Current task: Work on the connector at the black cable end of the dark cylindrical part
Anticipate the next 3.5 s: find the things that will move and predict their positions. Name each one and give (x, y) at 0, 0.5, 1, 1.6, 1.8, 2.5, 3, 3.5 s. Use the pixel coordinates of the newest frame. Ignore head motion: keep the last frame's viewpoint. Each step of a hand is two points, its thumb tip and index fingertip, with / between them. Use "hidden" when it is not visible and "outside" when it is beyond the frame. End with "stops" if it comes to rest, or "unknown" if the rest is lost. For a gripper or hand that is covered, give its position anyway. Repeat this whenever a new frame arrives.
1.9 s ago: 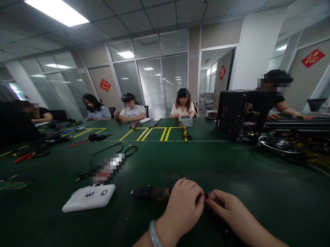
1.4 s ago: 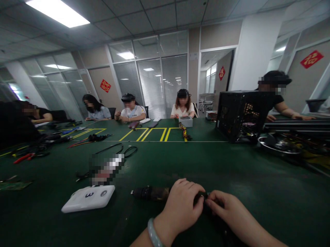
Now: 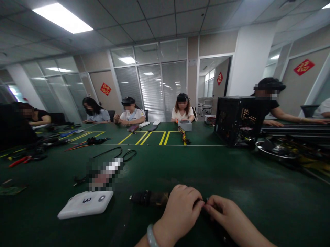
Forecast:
right hand: (206, 205)/(208, 213) (206, 205)/(208, 213) (206, 205)/(208, 213) (205, 207)/(208, 215) (205, 206)/(207, 213) (206, 200)/(207, 205) (207, 202)/(208, 206) (207, 205)/(209, 209)

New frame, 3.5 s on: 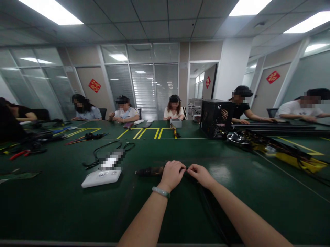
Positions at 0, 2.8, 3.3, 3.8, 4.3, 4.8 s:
left hand: (185, 169)/(186, 169) (181, 172)/(184, 169) (181, 172)/(183, 169) (164, 151)/(168, 150) (169, 158)/(171, 160) (179, 173)/(177, 169)

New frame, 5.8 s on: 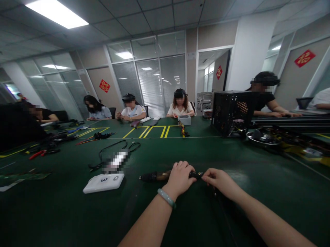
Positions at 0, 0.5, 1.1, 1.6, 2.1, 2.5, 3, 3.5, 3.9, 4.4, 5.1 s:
left hand: (198, 179)/(195, 172) (197, 179)/(197, 179) stops
right hand: (203, 177)/(205, 181) (206, 183)/(209, 184) (205, 183)/(207, 186) (202, 181)/(202, 182) (201, 178)/(201, 179) (201, 177)/(201, 176) (204, 178)/(203, 180) (202, 178)/(201, 180) stops

